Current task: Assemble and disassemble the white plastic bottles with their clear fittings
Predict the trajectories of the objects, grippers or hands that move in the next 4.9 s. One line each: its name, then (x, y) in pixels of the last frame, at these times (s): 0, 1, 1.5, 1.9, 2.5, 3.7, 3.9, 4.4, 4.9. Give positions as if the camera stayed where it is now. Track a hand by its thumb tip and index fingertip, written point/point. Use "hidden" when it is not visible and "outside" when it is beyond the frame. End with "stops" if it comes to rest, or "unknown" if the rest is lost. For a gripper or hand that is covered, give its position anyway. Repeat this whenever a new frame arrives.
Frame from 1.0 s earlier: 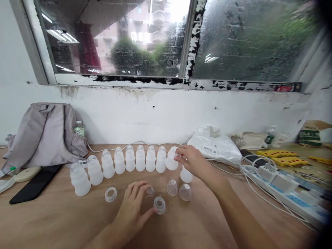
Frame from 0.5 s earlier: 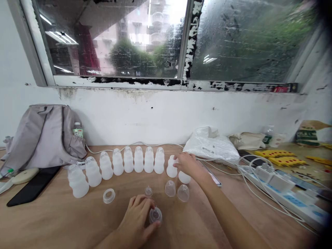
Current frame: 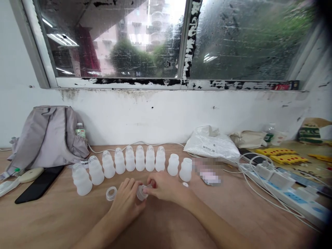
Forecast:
white plastic bottle: (160, 159) (160, 159) (160, 159) (159, 160) (154, 170) (145, 197) (143, 203) (146, 227) (139, 234)
translucent screw ring: (142, 193) (122, 193) (118, 192) hidden hidden (116, 193) stops
translucent screw ring: hidden hidden hidden hidden (156, 158) (151, 183) (150, 188) (155, 197) (149, 208)
clear silicone nipple: (144, 191) (150, 189) (145, 189) (147, 191) stops
clear silicone nipple: hidden hidden hidden hidden hidden hidden (152, 184) (157, 192) (152, 203)
clear dome cap: (161, 150) (161, 150) (161, 150) (161, 151) (157, 155) (169, 189) stops
left hand: (142, 198)/(144, 189) (118, 195)/(122, 188) (119, 194)/(121, 184) (134, 187)/(131, 183) (141, 186)/(136, 167) unknown
right hand: (145, 191)/(148, 189) (161, 187)/(158, 187) (148, 192)/(145, 188) (157, 159)/(153, 154) (154, 158)/(154, 151) (159, 180)/(155, 171) (147, 183)/(143, 178) (142, 195)/(144, 186) (139, 211)/(134, 200)

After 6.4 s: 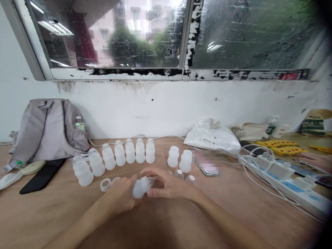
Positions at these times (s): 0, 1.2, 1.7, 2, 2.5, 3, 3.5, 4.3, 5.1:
white plastic bottle: hidden (133, 175) (161, 151) (162, 155) stops
white plastic bottle: (150, 151) (150, 151) (150, 151) (150, 151) (150, 151) (150, 151) (150, 151) (150, 151) (116, 226)
translucent screw ring: (145, 185) (153, 199) (153, 199) (153, 203) (132, 169) (134, 179) (124, 183) (123, 179) (121, 182)
clear silicone nipple: (151, 182) (153, 197) (153, 197) (153, 201) (134, 167) (137, 178) (155, 177) (159, 182) (159, 182)
clear dome cap: (150, 142) (150, 142) (150, 142) (150, 142) (150, 142) (150, 142) (150, 142) (150, 141) (202, 176)
right hand: (149, 189)/(144, 178) (150, 184)/(149, 177) (163, 148)/(161, 149) (164, 151)/(163, 149) (133, 169)/(136, 165) (137, 178)/(134, 182) (158, 179)/(156, 177) (148, 145)/(150, 136) (194, 186)/(192, 174)

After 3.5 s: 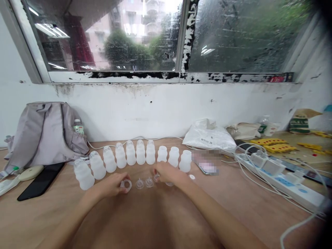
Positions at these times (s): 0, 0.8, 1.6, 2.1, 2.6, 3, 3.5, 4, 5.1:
white plastic bottle: (150, 152) (150, 152) (121, 230) (135, 215) (153, 217) (141, 243) (139, 234) (135, 205) (153, 158)
translucent screw ring: hidden hidden (135, 201) (139, 191) (161, 202) (155, 201) (155, 206) (163, 208) (160, 210)
clear silicone nipple: hidden hidden (139, 193) (141, 183) (164, 196) (158, 194) (158, 200) (164, 203) (161, 205)
clear dome cap: (150, 143) (151, 143) (203, 174) (205, 189) (203, 184) stops
left hand: (127, 190)/(130, 181) (131, 179)/(133, 166) (143, 210)/(141, 207) (143, 209)/(137, 189) (158, 226)/(156, 205) (146, 238)/(157, 235) (149, 240)/(152, 224) (143, 200)/(143, 191) (167, 222)/(161, 197)
right hand: (160, 180)/(157, 178) (149, 146)/(150, 138) (196, 185)/(193, 174) (203, 189)/(199, 181) (160, 199)/(161, 198) (158, 206)/(156, 194) (158, 194)/(161, 200) (166, 195)/(165, 199) (154, 150)/(153, 149)

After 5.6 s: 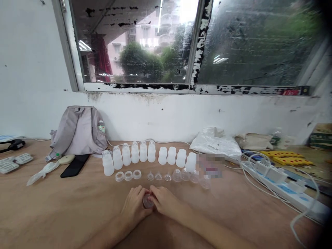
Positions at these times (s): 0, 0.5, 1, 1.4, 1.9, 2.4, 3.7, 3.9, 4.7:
white plastic bottle: (151, 151) (151, 151) (151, 151) (152, 153) (155, 205) hidden (150, 203) (151, 201) (154, 155)
translucent screw ring: (148, 202) (106, 197) (118, 186) stops
translucent screw ring: hidden hidden hidden hidden (165, 201) hidden (161, 199) (162, 197) (169, 196)
clear silicone nipple: (149, 200) (162, 185) (153, 185) stops
clear dome cap: (151, 144) (151, 144) (151, 144) (153, 146) (171, 200) (198, 189) (189, 187) stops
left hand: (150, 204)/(150, 195) (110, 199)/(110, 190) (117, 188)/(118, 178) (125, 188)/(128, 173) (157, 211)/(157, 197) unknown
right hand: (151, 197)/(151, 197) (163, 186)/(160, 185) (153, 151)/(153, 145) (151, 149)/(151, 146) (170, 201)/(167, 194) (195, 188)/(194, 182) (167, 200)/(166, 195) (169, 186)/(170, 192) (169, 197)/(167, 192)

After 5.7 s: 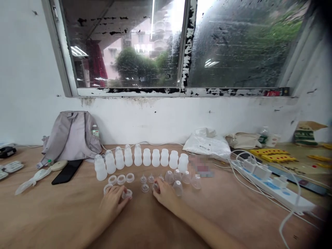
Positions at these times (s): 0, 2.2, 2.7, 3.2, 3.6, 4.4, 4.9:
white plastic bottle: (138, 155) (147, 195) (147, 202) (141, 198) (145, 201) (137, 162) (138, 159)
translucent screw ring: hidden (152, 191) (154, 194) (149, 178) (154, 183) (157, 198) (156, 204)
clear silicone nipple: hidden (156, 187) (157, 192) (150, 174) (156, 178) (154, 192) (154, 199)
left hand: (129, 197)/(128, 195) (153, 204)/(148, 188) (148, 210)/(150, 201) (143, 194)/(151, 193) (150, 190)/(155, 191) (141, 162)/(135, 156) (143, 158)/(135, 151)
right hand: (156, 189)/(153, 185) (168, 191)/(169, 186) (149, 190)/(155, 200) (152, 179)/(149, 174) (156, 172)/(157, 177) (154, 187)/(152, 187) (151, 202)/(152, 194)

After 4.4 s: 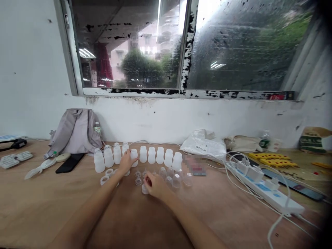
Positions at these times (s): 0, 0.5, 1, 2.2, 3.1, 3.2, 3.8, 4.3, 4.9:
white plastic bottle: (126, 149) (126, 149) (126, 149) (126, 149) (127, 154) (127, 155) (148, 189) (154, 190) (153, 195)
translucent screw ring: (146, 188) (145, 194) (146, 179) (123, 181) hidden hidden (122, 182) stops
clear silicone nipple: (146, 185) (145, 191) (148, 177) (154, 178) (157, 185) (157, 185) hidden hidden hidden
clear dome cap: (126, 145) (126, 145) (126, 145) (126, 145) (127, 145) (127, 147) (151, 180) (158, 173) (175, 150)
left hand: (137, 158)/(132, 152) (139, 154)/(132, 148) (148, 183)/(149, 173) (126, 181)/(125, 176) (130, 147)/(129, 144) (131, 147)/(131, 144) (153, 185)/(151, 173) (160, 194)/(153, 172) (162, 195)/(160, 188)
right hand: (146, 181)/(145, 181) (142, 194)/(145, 187) (150, 174)/(149, 176) (155, 176)/(154, 174) (157, 170)/(155, 172) (157, 170)/(154, 171) (152, 174)/(147, 165) (154, 168)/(153, 171) (176, 140)/(174, 145)

